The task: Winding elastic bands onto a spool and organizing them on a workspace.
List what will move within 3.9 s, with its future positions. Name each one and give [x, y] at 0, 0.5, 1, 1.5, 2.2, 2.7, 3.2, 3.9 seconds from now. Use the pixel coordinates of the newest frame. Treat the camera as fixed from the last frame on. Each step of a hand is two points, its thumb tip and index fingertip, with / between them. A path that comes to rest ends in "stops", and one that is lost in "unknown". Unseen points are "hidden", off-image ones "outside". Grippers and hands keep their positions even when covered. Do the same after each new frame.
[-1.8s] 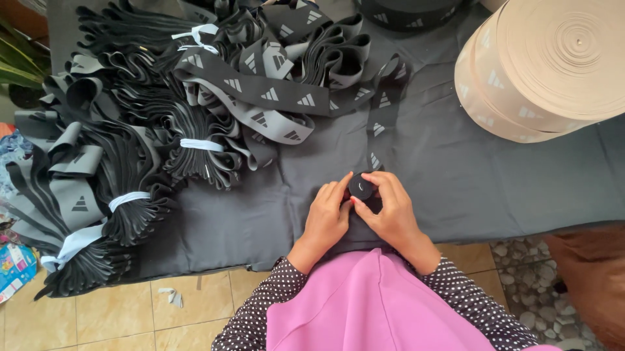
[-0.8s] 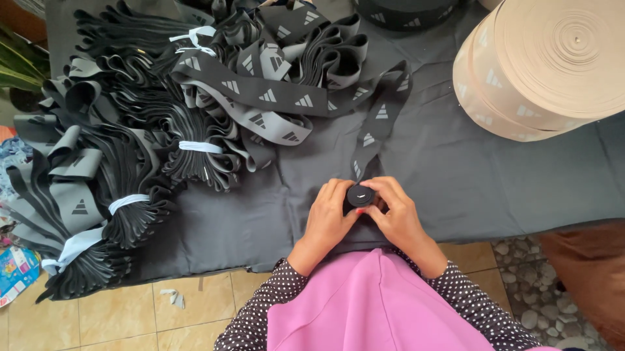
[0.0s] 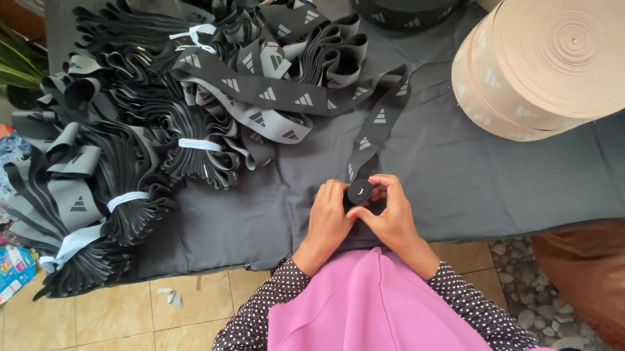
left hand: [359, 209]/[349, 189] [354, 208]/[351, 179] [362, 207]/[351, 180] [360, 211]/[350, 184] [364, 211]/[351, 184] [363, 207]/[352, 183] [362, 203]/[348, 184] [357, 203]/[352, 176]
right hand: [348, 208]/[371, 181] [354, 206]/[361, 176] [347, 218]/[348, 179] [345, 213]/[374, 174] [348, 211]/[367, 172] [359, 202]/[361, 179] [343, 215]/[370, 174] [353, 204]/[371, 171]

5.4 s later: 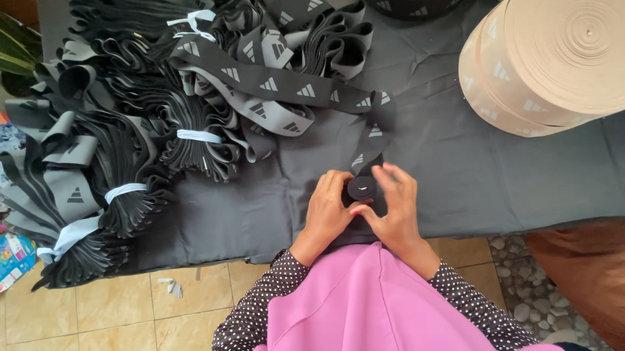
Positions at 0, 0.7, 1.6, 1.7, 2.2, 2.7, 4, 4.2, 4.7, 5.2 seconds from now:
right hand: [349, 209]/[373, 167] [351, 205]/[373, 170] [344, 204]/[373, 166] [344, 199]/[370, 170] [350, 212]/[377, 164] [354, 199]/[373, 163] [346, 214]/[349, 178] [344, 207]/[367, 170] [342, 220]/[345, 180] [343, 219]/[355, 165]

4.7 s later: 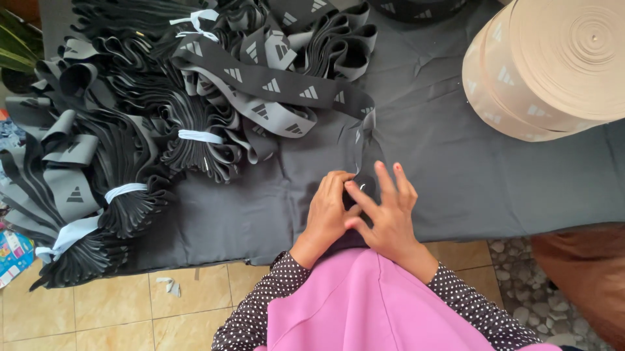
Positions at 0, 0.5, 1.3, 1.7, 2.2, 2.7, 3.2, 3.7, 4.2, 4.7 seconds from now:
right hand: [344, 223]/[348, 183] [345, 221]/[358, 168] [363, 198]/[372, 162] [350, 210]/[351, 174] [357, 202]/[364, 164] [349, 211]/[351, 173] [360, 203]/[364, 167] [343, 201]/[369, 166] [348, 210]/[373, 169] [351, 199]/[374, 164]

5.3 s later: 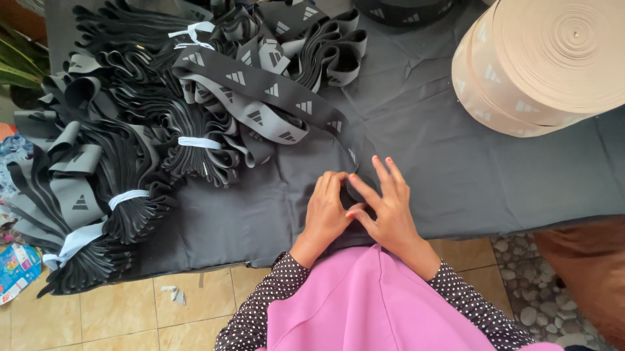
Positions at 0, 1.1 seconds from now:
right hand: [346, 210]/[350, 175] [350, 207]/[367, 169]

